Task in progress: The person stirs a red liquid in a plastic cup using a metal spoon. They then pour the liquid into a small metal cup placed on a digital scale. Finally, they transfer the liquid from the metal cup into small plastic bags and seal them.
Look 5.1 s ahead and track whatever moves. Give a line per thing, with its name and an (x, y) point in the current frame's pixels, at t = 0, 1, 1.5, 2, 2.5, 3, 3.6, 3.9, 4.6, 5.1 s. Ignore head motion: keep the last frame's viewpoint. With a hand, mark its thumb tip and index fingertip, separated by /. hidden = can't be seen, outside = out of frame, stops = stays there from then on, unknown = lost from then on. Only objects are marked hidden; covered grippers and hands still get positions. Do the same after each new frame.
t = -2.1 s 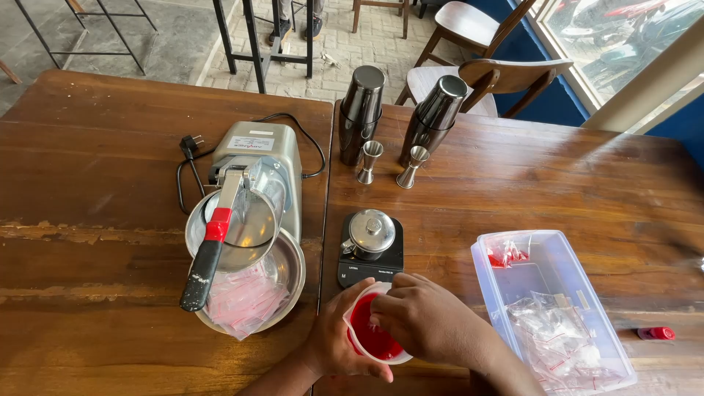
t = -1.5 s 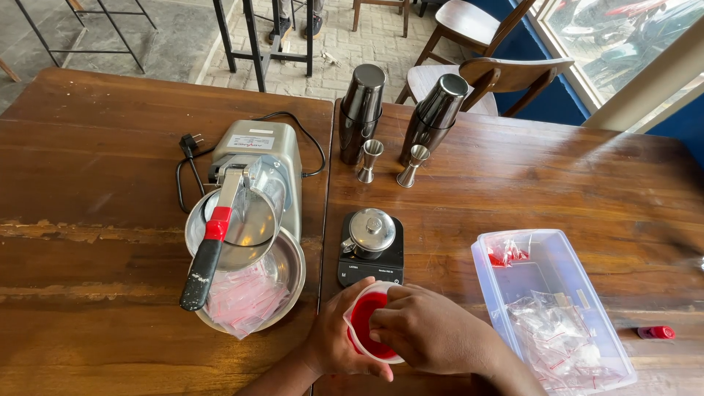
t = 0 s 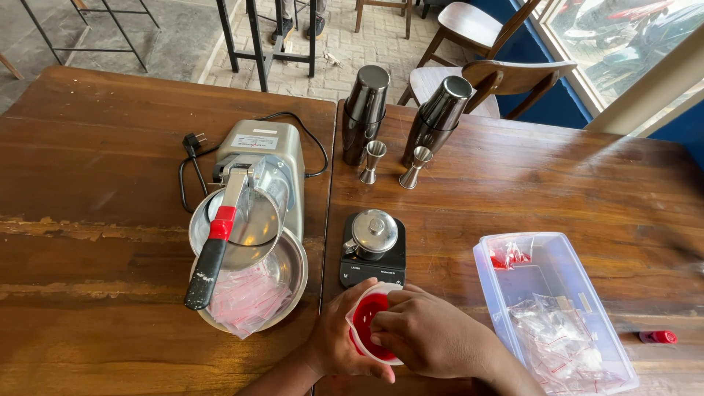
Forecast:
right hand: (366, 355)/(384, 348) (373, 320)/(379, 323) (371, 328)/(384, 328) (371, 336)/(387, 337) (369, 335)/(385, 339) (368, 338)/(375, 346) (365, 346)/(387, 341) (367, 325)/(376, 329) (364, 340)/(378, 342) (369, 331)/(386, 338)

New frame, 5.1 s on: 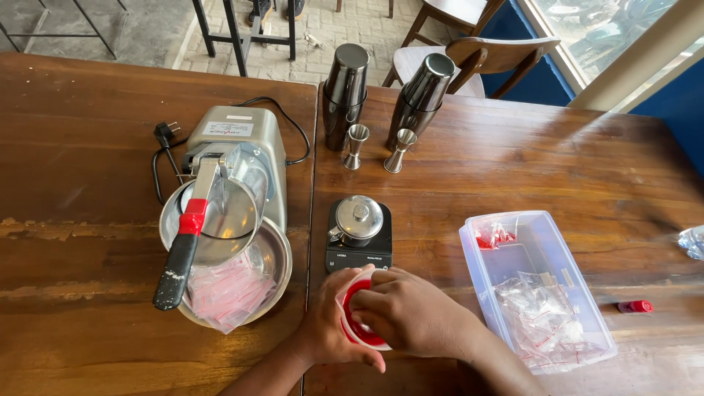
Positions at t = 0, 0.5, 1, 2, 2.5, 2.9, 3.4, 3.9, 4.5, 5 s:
metal spoon: (364, 323) (362, 305) (363, 311) (356, 310) (353, 304) (358, 302) (360, 308) (358, 315) (350, 306) (349, 314)
left hand: (379, 372)/(360, 272) (375, 355)/(354, 266) (376, 364)/(354, 270) (375, 349)/(348, 262) (377, 348)/(349, 267) (379, 346)/(349, 266) (374, 359)/(352, 269) (370, 358)/(351, 265) (368, 363)/(347, 267) (366, 361)/(357, 265)
right hand: (354, 319)/(371, 326) (365, 301)/(377, 310) (366, 307)/(382, 315) (362, 320)/(367, 324) (359, 320)/(361, 322) (360, 297)/(377, 308) (362, 297)/(373, 306) (358, 316)/(364, 324) (352, 323)/(361, 326) (348, 321)/(357, 327)

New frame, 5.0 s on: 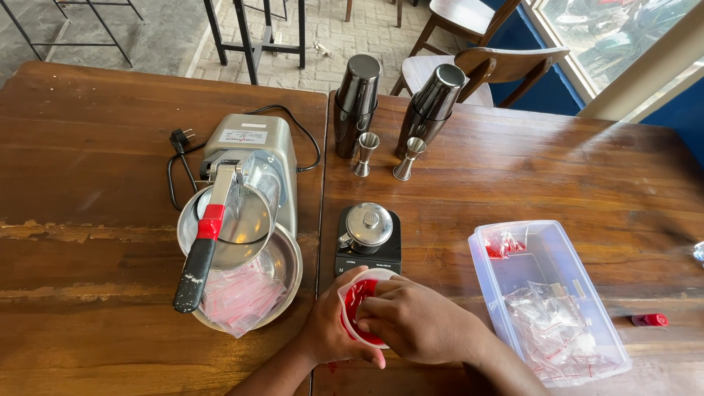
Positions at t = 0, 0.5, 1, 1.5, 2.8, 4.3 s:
right hand: (359, 327)/(367, 334) (360, 314)/(368, 319) (369, 306)/(377, 311) (371, 317)/(390, 324) (368, 308)/(380, 315) (361, 320)/(367, 327)

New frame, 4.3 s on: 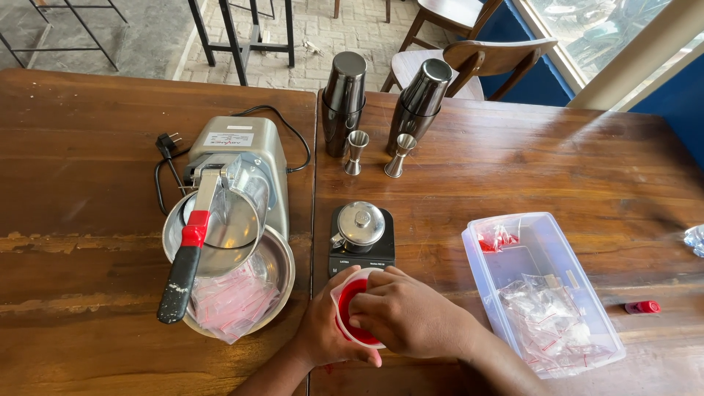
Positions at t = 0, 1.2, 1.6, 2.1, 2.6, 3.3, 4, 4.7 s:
metal spoon: (356, 321) (356, 317) (361, 318) (359, 306) (353, 321) (354, 318) (353, 323) (354, 326)
right hand: (354, 322)/(360, 328) (354, 313)/(362, 319) (355, 335)/(379, 328) (357, 330)/(375, 338) (351, 326)/(357, 329) (349, 324)/(361, 324) (347, 323)/(354, 323) (358, 327)/(361, 337)

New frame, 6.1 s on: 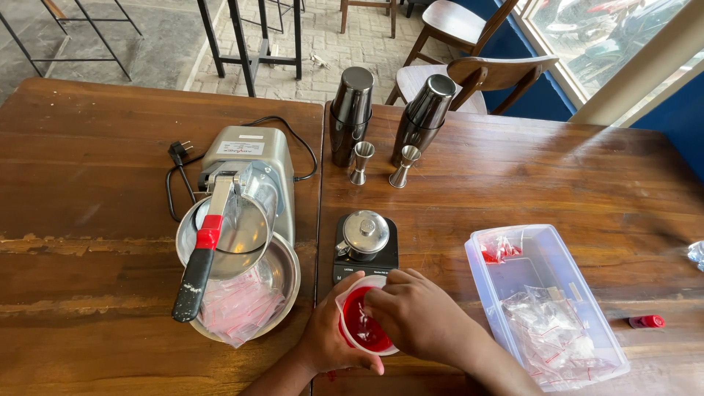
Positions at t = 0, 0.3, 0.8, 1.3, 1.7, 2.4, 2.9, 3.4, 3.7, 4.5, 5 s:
right hand: (371, 309)/(379, 314) (361, 342)/(374, 348) (355, 348)/(369, 348) (354, 344)/(365, 343) (368, 314)/(376, 319) (360, 323)/(363, 329) (362, 317)/(366, 325) (364, 311)/(378, 315) (362, 336)/(364, 341) (365, 312)/(379, 315) (363, 331)/(370, 338)

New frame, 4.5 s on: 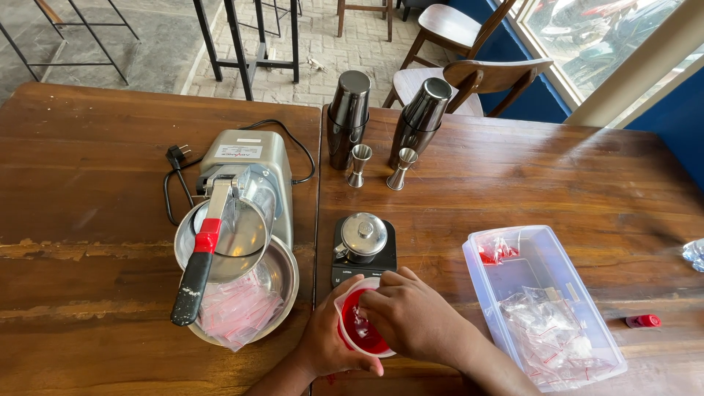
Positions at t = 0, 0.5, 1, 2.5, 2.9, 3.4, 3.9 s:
right hand: (364, 314)/(378, 317) (362, 333)/(369, 340) (357, 330)/(363, 338) (365, 311)/(377, 318) (363, 347)/(378, 342) (358, 339)/(366, 345) (355, 338)/(362, 345)

